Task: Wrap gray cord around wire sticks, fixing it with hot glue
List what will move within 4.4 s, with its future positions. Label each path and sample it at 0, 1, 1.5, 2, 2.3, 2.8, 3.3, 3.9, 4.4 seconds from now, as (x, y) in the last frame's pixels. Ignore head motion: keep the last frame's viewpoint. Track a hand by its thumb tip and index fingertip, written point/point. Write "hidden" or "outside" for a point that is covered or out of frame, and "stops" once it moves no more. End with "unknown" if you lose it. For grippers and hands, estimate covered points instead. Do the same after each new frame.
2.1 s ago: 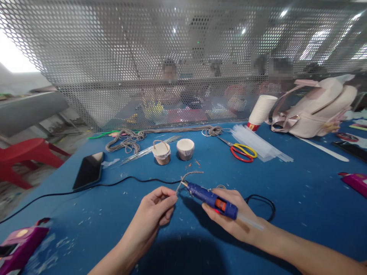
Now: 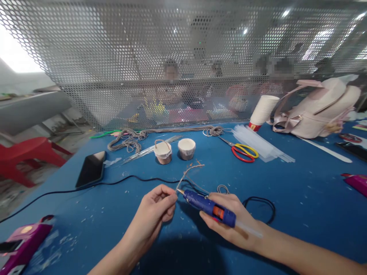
blue hot glue gun: (210, 207) (212, 209) (214, 203) (229, 180) (221, 167) (232, 167) stops
cord-wrapped wire stick: (179, 183) (180, 184) (181, 182) (177, 175) (178, 175) (181, 179) (180, 180) (183, 183) (188, 190)
loose length of gray cord: (222, 189) (222, 189) (222, 189) (222, 189) (222, 189) (222, 189) (222, 197) (222, 208) (223, 209)
left hand: (180, 194)/(174, 198) (180, 193)/(176, 197) (180, 193)/(176, 198) (173, 188)/(171, 194) (172, 188)/(169, 194) (174, 191)/(172, 199) (175, 192)/(173, 197) (180, 197)/(175, 202) (182, 199)/(176, 206)
right hand: (203, 214)/(212, 221) (205, 213)/(214, 220) (205, 210)/(214, 217) (227, 190)/(225, 182) (236, 169)/(223, 166) (187, 184)/(184, 178) (192, 192)/(187, 188) (199, 169)/(194, 172) (201, 173)/(198, 178)

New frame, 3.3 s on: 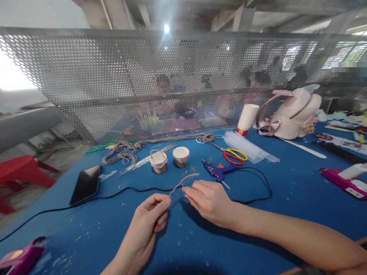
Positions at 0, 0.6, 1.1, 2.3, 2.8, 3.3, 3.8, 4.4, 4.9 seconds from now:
cord-wrapped wire stick: (176, 186) (179, 188) (184, 194) (180, 192) (190, 206) (174, 187) (177, 197) (168, 186) (171, 192)
loose length of gray cord: (216, 198) (216, 208) (217, 209) (215, 221) (216, 206) (213, 211) (214, 215) (211, 211) (213, 217)
left hand: (172, 198)/(170, 203) (176, 201)/(173, 207) (178, 203)/(174, 211) (173, 203)/(173, 206) (177, 211)/(185, 214) (166, 199)/(169, 201) (167, 208)/(174, 203) (162, 197)/(165, 199) (162, 204)/(170, 199)
right hand: (188, 197)/(183, 194) (193, 174)/(189, 177) (194, 177)/(192, 183) (191, 192)/(188, 196) (195, 196)/(195, 200) (178, 190)/(177, 192) (183, 189)/(186, 190) (173, 189)/(174, 191) (180, 190)/(183, 194)

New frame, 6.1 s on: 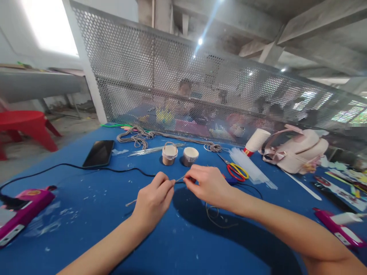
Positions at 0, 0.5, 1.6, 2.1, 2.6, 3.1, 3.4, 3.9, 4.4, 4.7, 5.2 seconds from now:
cord-wrapped wire stick: (179, 180) (180, 181) (176, 174) (178, 179) (176, 176) (177, 179) (180, 182) (174, 174) (179, 181) (177, 181) (175, 176)
loose length of gray cord: (213, 214) (214, 206) (213, 207) (213, 209) (212, 207) (212, 208) (212, 209) (209, 208) stops
left hand: (172, 184)/(176, 188) (174, 183)/(175, 188) (170, 179)/(171, 184) (170, 183)/(175, 185) (169, 179)/(172, 183) (170, 184)/(175, 185) (172, 184)/(177, 189) (167, 178)/(171, 181) (171, 185)/(174, 187) (169, 183)/(175, 186) (168, 181)/(172, 182)
right hand: (186, 178)/(185, 182) (184, 181)/(186, 184) (179, 179)/(179, 183) (184, 178)/(184, 183) (179, 180)/(181, 185) (184, 178)/(184, 184) (183, 180)/(185, 183) (176, 181)/(178, 186) (183, 176)/(183, 181) (182, 181)/(184, 182) (176, 183)/(177, 189)

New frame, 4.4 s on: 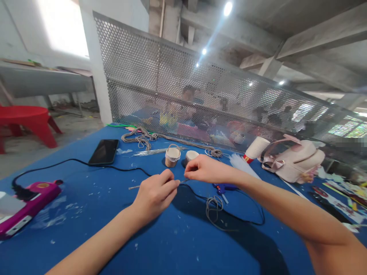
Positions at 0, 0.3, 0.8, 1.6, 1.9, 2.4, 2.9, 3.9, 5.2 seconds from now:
cord-wrapped wire stick: (183, 182) (182, 181) (179, 176) (181, 179) (180, 177) (184, 184) (183, 184) (186, 187) (186, 189)
left hand: (175, 184)/(178, 187) (175, 182)/(180, 186) (173, 181)/(176, 182) (175, 181)/(179, 185) (173, 181)/(177, 183) (178, 190)/(181, 191) (176, 185)/(182, 188) (178, 189)/(182, 192) (178, 191)/(184, 195)
right hand: (187, 177)/(186, 182) (186, 182)/(187, 183) (180, 183)/(181, 190) (184, 184)/(185, 188) (179, 184)/(179, 189) (187, 183)/(186, 187) (183, 185)/(185, 188) (187, 183)/(186, 186) (186, 189)/(189, 188)

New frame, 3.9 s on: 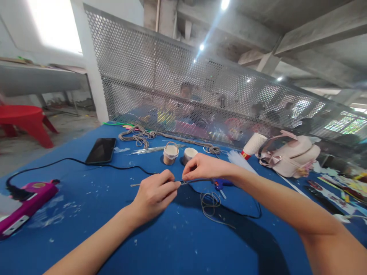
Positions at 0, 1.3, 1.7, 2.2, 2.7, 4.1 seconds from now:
cord-wrapped wire stick: (183, 183) (184, 185) (180, 173) (175, 165) (180, 165) (175, 172)
loose length of gray cord: (210, 204) (212, 204) (212, 206) (215, 199) (201, 201) (194, 202)
left hand: (176, 186)/(180, 189) (176, 188)/(182, 191) (173, 178)/(174, 183) (175, 173)/(169, 176) (177, 177)/(171, 180) (170, 178)/(170, 179)
right hand: (184, 180)/(184, 183) (184, 185)/(187, 185) (183, 184)/(185, 187) (176, 202)/(178, 208) (179, 158)/(175, 165) (176, 167)/(176, 173)

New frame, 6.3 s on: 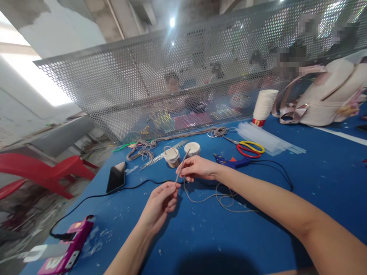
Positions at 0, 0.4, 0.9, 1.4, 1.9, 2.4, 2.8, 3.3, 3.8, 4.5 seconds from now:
blue hot glue gun: (231, 163) (231, 163) (231, 163) (229, 163) (228, 164) (238, 157) (229, 160) (212, 166) (210, 176) (212, 182)
cord-wrapped wire stick: (177, 179) (174, 178) (174, 176) (173, 175) (180, 174) (187, 176) (184, 172) (185, 175) (183, 175) (183, 178)
loose length of gray cord: (219, 196) (219, 196) (218, 197) (228, 197) stops
left hand: (178, 186)/(179, 187) (176, 184)/(180, 188) (175, 183)/(175, 186) (174, 183)/(173, 185) (182, 187)/(180, 185) (188, 190)/(187, 186) (186, 186)/(185, 181) (187, 186)/(185, 182) (186, 185)/(183, 181) (186, 188)/(182, 186)
right hand: (178, 176)/(177, 174) (180, 178)/(176, 178) (188, 177)/(184, 178) (213, 171)/(206, 164) (242, 169)/(229, 160) (242, 163)/(238, 158) (222, 169)/(220, 169) (206, 179)/(206, 179) (206, 188)/(207, 187) (206, 193)/(211, 194)

